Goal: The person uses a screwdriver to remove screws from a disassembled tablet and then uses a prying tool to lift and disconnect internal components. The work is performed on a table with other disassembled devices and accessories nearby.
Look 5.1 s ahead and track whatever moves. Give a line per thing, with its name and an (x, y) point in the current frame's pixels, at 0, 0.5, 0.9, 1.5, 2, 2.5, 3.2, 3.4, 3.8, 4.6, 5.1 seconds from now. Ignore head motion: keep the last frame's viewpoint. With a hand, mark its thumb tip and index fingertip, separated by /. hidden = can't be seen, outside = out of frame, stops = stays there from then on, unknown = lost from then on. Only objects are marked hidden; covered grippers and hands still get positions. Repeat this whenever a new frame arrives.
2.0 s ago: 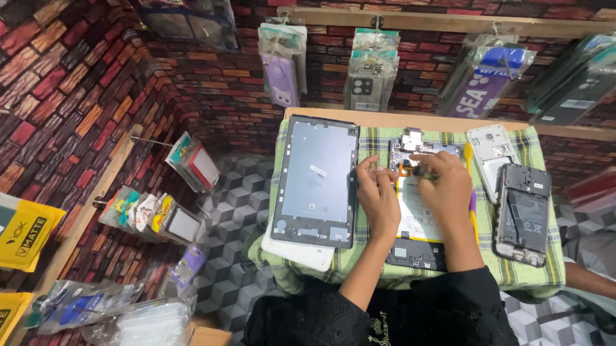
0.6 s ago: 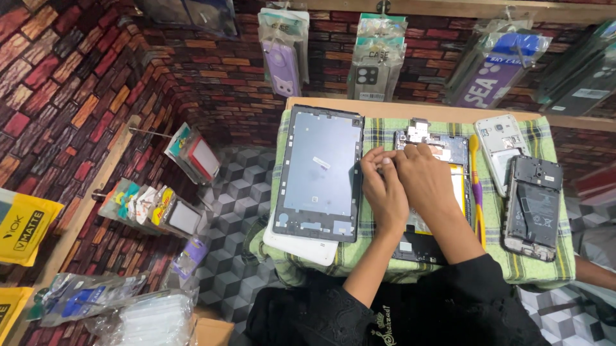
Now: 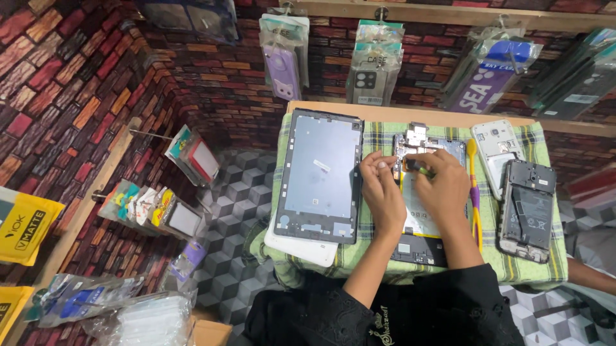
black and green screwdriver: (423, 170) (420, 171) (420, 172) (425, 169) (431, 167) (426, 168) (408, 177) (403, 179) (393, 176) (370, 170) (383, 165)
left hand: (382, 163)/(383, 153) (385, 164)/(385, 153) (385, 163)/(384, 152) (388, 164)/(386, 153) (391, 164)/(388, 152) (390, 164)/(386, 152) (391, 164)/(386, 152) (385, 162)/(385, 153) (391, 165)/(384, 153) (366, 186)/(357, 173) (374, 178)/(369, 163)
right hand: (421, 172)/(411, 156) (405, 175)/(409, 154) (408, 177)/(409, 153) (420, 173)/(423, 144) (423, 170)/(432, 134) (418, 171)/(427, 137) (415, 177)/(410, 141) (416, 170)/(407, 143) (404, 172)/(400, 145) (412, 170)/(427, 130) (418, 169)/(415, 155)

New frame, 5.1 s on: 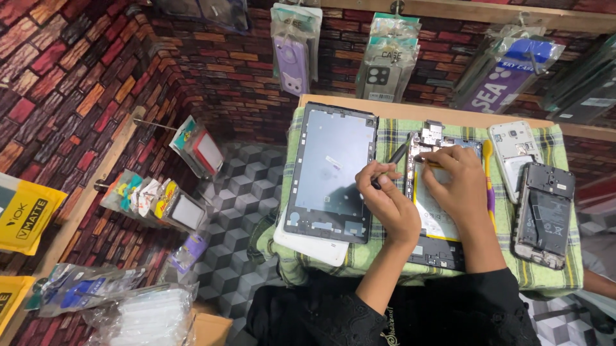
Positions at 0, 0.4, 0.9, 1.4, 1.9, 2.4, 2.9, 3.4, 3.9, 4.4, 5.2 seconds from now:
left hand: (382, 176)/(378, 161) (387, 175)/(382, 160) (390, 175)/(387, 159) (395, 177)/(391, 160) stops
right hand: (427, 169)/(424, 154) (428, 168)/(425, 157) (424, 167)/(425, 161) (429, 166)/(430, 168) (414, 169)/(421, 170) (443, 167)/(426, 161) (427, 169)/(424, 158) (425, 170)/(424, 160) (426, 168)/(423, 164) (428, 169)/(422, 160) (427, 168)/(428, 155)

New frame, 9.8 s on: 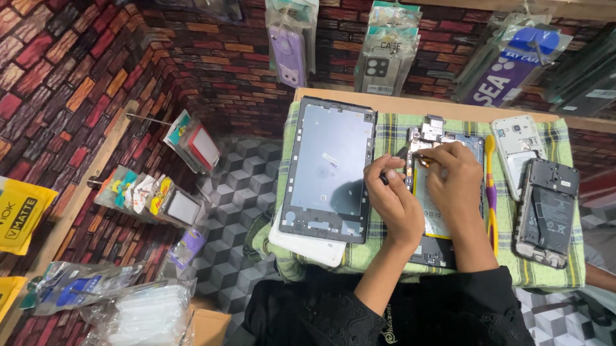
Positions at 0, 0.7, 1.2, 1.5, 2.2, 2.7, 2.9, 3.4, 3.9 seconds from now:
small silver metal tablet component: (432, 129) (432, 129) (432, 129) (432, 129) (436, 127) (426, 140) (423, 138) (423, 142) (421, 143)
right hand: (437, 163)/(422, 148) (433, 161)/(420, 159) (431, 163)/(419, 156) (437, 159)/(425, 151) (432, 151)/(441, 145) (450, 150)/(451, 142) (448, 149)/(451, 140) (440, 154)/(439, 145) (434, 157)/(435, 135)

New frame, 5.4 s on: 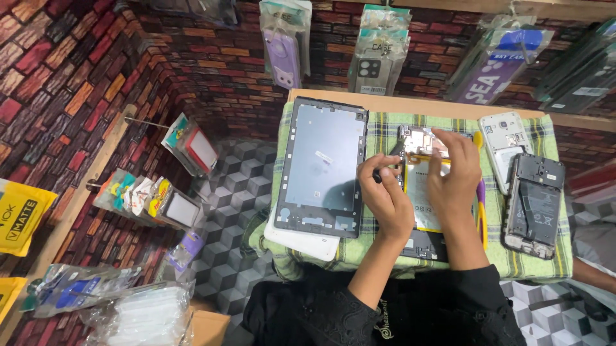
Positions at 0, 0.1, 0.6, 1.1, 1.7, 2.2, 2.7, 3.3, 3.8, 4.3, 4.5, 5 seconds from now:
black and green screwdriver: (391, 161) (403, 162) (479, 147) (471, 146) (495, 150) (498, 150) (493, 155) (489, 157) (488, 158) (487, 159) stops
left hand: (387, 170)/(383, 155) (395, 169)/(392, 155) (365, 176)/(365, 164) (346, 208)/(346, 205) (339, 197)/(334, 197) (406, 205)/(402, 193) (423, 162)/(414, 153) (420, 162)/(413, 147) (423, 163)/(413, 145) (424, 163)/(416, 149) (424, 165)/(417, 151) (420, 165)/(413, 155)
right hand: (437, 152)/(435, 135) (420, 159)/(424, 138) (448, 144)/(519, 142) (437, 147)/(514, 138) (469, 145)/(536, 153) (469, 145)/(544, 150) (469, 151)/(546, 157) (463, 153)/(542, 160) (461, 153)/(541, 162) (461, 153)/(540, 164) (460, 153)/(538, 164) (456, 157)/(529, 163)

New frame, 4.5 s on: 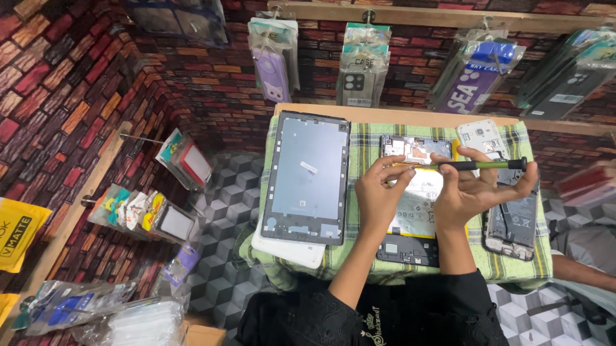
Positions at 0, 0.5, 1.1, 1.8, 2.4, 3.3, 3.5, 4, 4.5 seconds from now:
black and green screwdriver: (472, 165) (468, 167) (462, 164) (458, 165) (452, 169) (459, 151) (458, 151) (459, 149) (470, 154)
left hand: (412, 172)/(405, 160) (408, 173)/(402, 163) (407, 174)/(395, 156) (401, 171)/(399, 160) (403, 169)/(398, 161) (413, 185)/(414, 161) (412, 186)/(413, 163) (414, 186)/(415, 163) (415, 191)/(416, 164)
right hand: (447, 160)/(520, 168) (443, 164)/(511, 167) (440, 162)/(504, 162) (435, 164)/(500, 161) (430, 168)/(485, 166) (439, 153)/(485, 140) (440, 154)/(483, 140) (439, 154)/(485, 137) (453, 154)/(497, 143)

